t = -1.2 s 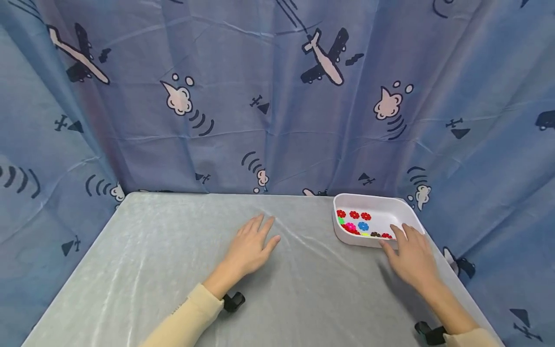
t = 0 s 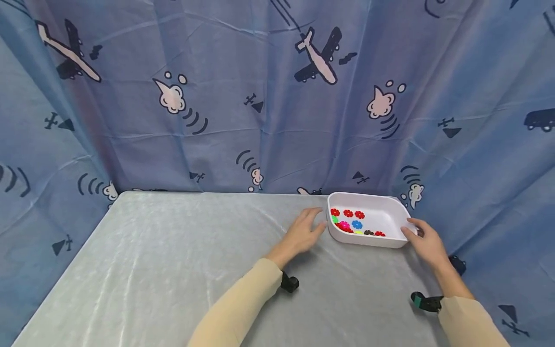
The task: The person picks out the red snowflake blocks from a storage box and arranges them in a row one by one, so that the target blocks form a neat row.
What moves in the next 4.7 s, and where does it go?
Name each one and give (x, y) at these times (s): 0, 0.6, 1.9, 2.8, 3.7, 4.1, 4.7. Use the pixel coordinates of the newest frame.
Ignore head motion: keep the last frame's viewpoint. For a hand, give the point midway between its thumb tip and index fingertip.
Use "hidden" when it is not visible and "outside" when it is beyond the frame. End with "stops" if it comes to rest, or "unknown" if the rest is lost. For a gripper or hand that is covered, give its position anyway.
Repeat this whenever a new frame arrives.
white plastic storage box: (370, 220) (371, 220) (326, 219) (275, 229) (246, 241) (243, 243) (242, 243)
left hand: (333, 214) (349, 216) (299, 213) (246, 227) (216, 241) (213, 243) (213, 244)
right hand: (414, 223) (413, 225) (370, 224) (321, 234) (292, 248) (291, 250) (286, 237)

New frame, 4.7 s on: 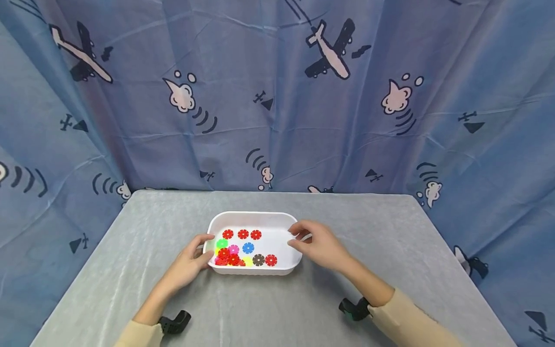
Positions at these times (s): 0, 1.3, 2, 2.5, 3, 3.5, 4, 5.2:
red snowflake block: (271, 260) (268, 259) (259, 255) (263, 246) (283, 231) (308, 219) (310, 231) (310, 235)
right hand: (297, 237) (276, 258) (270, 254) (274, 245) (294, 230) (318, 219) (322, 230) (321, 218)

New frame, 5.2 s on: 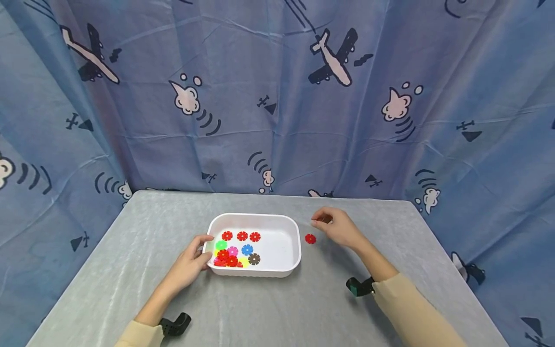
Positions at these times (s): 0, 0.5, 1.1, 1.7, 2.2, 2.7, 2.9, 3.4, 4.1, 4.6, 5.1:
red snowflake block: (232, 260) (232, 260) (232, 260) (232, 260) (231, 261) (232, 260) (233, 257) (242, 251) (272, 241) (304, 233) (321, 231)
right hand: (321, 222) (303, 228) (266, 240) (246, 251) (241, 258) (242, 260) (243, 257) (251, 250) (283, 243) (313, 234) (331, 231)

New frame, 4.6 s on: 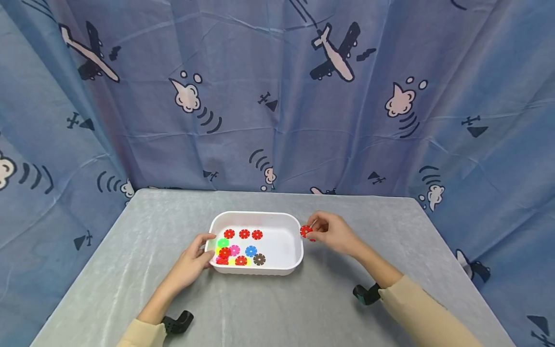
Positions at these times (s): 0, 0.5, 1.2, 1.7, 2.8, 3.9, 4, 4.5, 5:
red snowflake block: (306, 231) (323, 229) (325, 237) stops
right hand: (316, 232) (334, 228) (335, 235) (338, 228) (289, 229) (253, 253) (252, 254) (251, 259) (252, 259)

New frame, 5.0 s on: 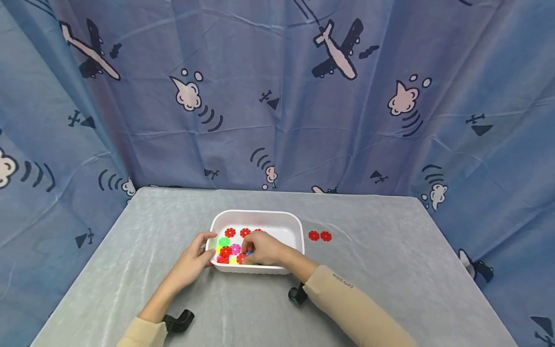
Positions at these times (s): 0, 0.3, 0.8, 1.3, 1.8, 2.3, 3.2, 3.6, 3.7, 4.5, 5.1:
red snowflake block: (242, 258) (242, 258) (243, 251) (250, 243) (274, 234) (305, 231) (336, 233) stops
right hand: (253, 258) (253, 256) (254, 250) (262, 242) (285, 233) (316, 230) (346, 231) (348, 233) (348, 233) (330, 220) (291, 221)

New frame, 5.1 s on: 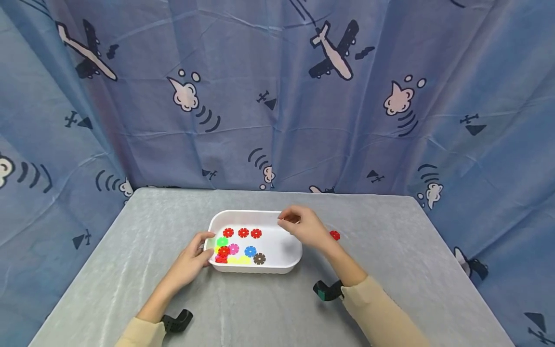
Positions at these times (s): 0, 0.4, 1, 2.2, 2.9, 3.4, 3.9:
red snowflake block: (224, 252) (224, 252) (224, 252) (223, 251) (225, 250) (226, 246) (232, 239)
right hand: (288, 221) (266, 227) (240, 237) (234, 250) (237, 248) (239, 244) (246, 237)

